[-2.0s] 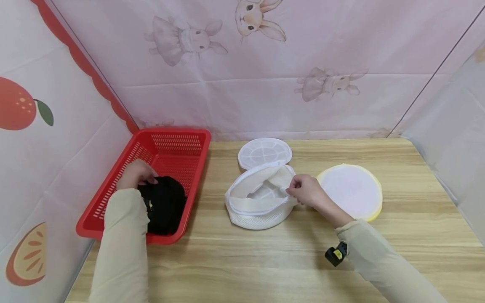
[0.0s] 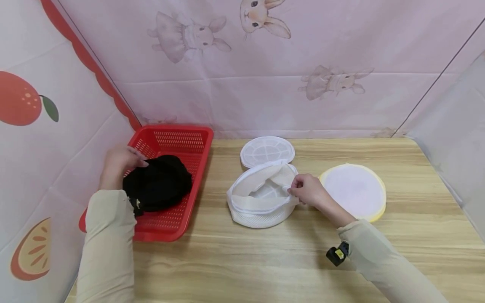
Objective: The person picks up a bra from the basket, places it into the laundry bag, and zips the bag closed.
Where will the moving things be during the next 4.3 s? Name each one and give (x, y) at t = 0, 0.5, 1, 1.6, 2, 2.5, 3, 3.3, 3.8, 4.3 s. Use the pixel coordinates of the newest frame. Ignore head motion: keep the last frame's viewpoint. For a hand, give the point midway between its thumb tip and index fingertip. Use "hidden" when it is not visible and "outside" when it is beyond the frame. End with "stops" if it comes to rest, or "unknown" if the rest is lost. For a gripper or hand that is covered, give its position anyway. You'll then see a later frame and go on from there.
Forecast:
black bra: (158, 183) (157, 180) (152, 180) (152, 169) (157, 158) (168, 150) (189, 148) (204, 148) (228, 150) (247, 165)
left hand: (144, 161) (140, 160) (136, 158) (131, 148) (131, 137) (142, 126) (164, 124) (183, 123) (209, 124) (228, 142)
right hand: (287, 191) (287, 190) (287, 190) (287, 190) (287, 189) (287, 186) (290, 179) (288, 175) (286, 168) (287, 171)

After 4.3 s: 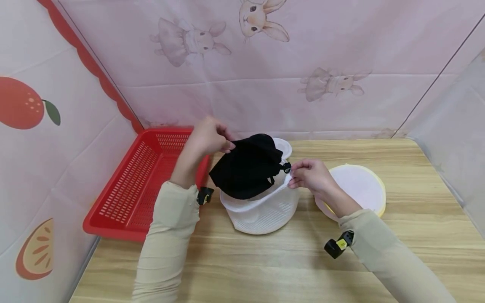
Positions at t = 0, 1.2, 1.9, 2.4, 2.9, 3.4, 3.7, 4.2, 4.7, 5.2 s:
black bra: (247, 167) (256, 184) (261, 188) (265, 191) (260, 187) (260, 187) (265, 188) (270, 192) stops
white mesh laundry bag: (261, 200) (264, 201) (266, 201) (272, 203) (273, 203) (274, 203) (275, 203) (280, 205) stops
left hand: (228, 143) (243, 167) (255, 171) (255, 175) (244, 174) (237, 178) (252, 171) (259, 175) (263, 176) (264, 176)
right hand: (287, 172) (289, 174) (290, 176) (292, 173) (297, 173) (297, 174) (294, 174) (291, 168) (291, 176) (290, 173)

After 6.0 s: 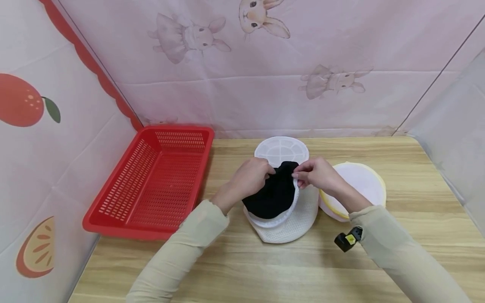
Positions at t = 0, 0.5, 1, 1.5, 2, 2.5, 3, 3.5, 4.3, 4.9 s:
black bra: (272, 192) (273, 191) (274, 188) (276, 187) (277, 186) (279, 178) (281, 167) (273, 174) (273, 175) (269, 177)
white mesh laundry bag: (281, 205) (281, 204) (283, 203) (283, 203) (284, 201) (278, 195) (271, 187) (272, 190) (270, 192) (268, 193)
left hand: (267, 175) (267, 174) (241, 174) (241, 198) (243, 199) (239, 178) (223, 164) (230, 169) (233, 173) (235, 175)
right hand: (290, 176) (290, 176) (299, 175) (302, 175) (305, 174) (306, 174) (312, 174) (305, 183) (302, 177) (268, 162)

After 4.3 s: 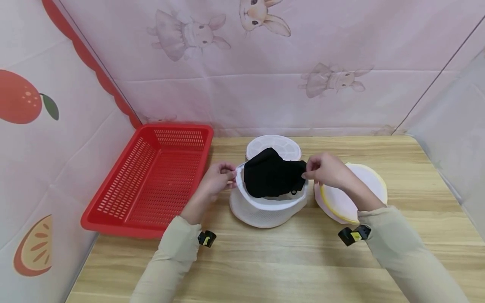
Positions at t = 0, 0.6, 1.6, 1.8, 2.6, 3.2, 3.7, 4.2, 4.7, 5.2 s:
black bra: (273, 174) (269, 176) (275, 179) (274, 181) (265, 197) (265, 196) (268, 200) (268, 202) (259, 192) (259, 192)
white mesh laundry bag: (270, 191) (268, 192) (269, 196) (268, 196) (261, 200) (260, 200) (260, 201) (259, 201) (259, 198) (257, 198)
left hand: (233, 171) (235, 174) (236, 170) (236, 169) (237, 171) (238, 172) (240, 172) (238, 171) (228, 171) (221, 172)
right hand: (302, 176) (268, 161) (280, 163) (277, 168) (268, 185) (260, 177) (252, 178) (245, 182) (281, 181) (286, 207)

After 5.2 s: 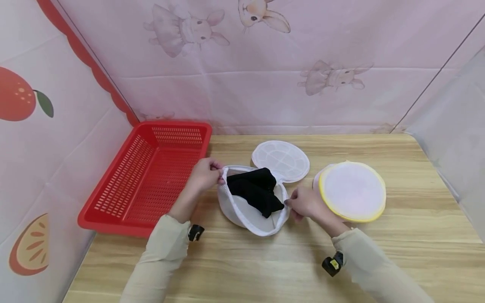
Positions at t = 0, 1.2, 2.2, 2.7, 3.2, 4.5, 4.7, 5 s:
black bra: (255, 190) (255, 190) (255, 190) (268, 185) (272, 184) (266, 187) (264, 186) (260, 186)
white mesh laundry bag: (255, 196) (267, 179) (269, 190) (269, 189) (271, 189) (269, 191) stops
left hand: (220, 171) (220, 170) (230, 186) (231, 184) (237, 176) (239, 177) (241, 177) (237, 176)
right hand: (285, 205) (302, 159) (282, 160) (267, 166) (275, 168) (277, 189) (274, 192) (273, 197)

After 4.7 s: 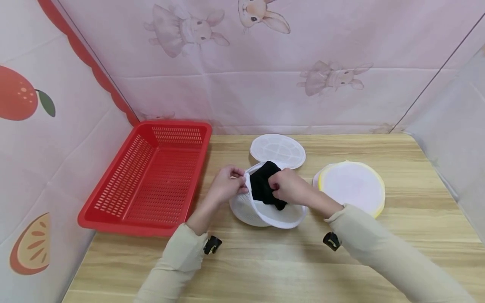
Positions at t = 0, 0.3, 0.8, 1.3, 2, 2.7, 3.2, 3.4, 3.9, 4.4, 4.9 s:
white mesh laundry bag: (268, 192) (266, 192) (266, 191) (265, 189) (265, 181) (263, 184) (253, 187) (249, 187) stops
left hand: (242, 177) (237, 176) (231, 177) (226, 177) (219, 176) (217, 173) (206, 171) (204, 171) stops
right hand: (275, 192) (273, 197) (294, 182) (295, 176) (300, 160) (297, 170) (294, 167) (297, 160) (293, 160) (291, 162) (293, 159)

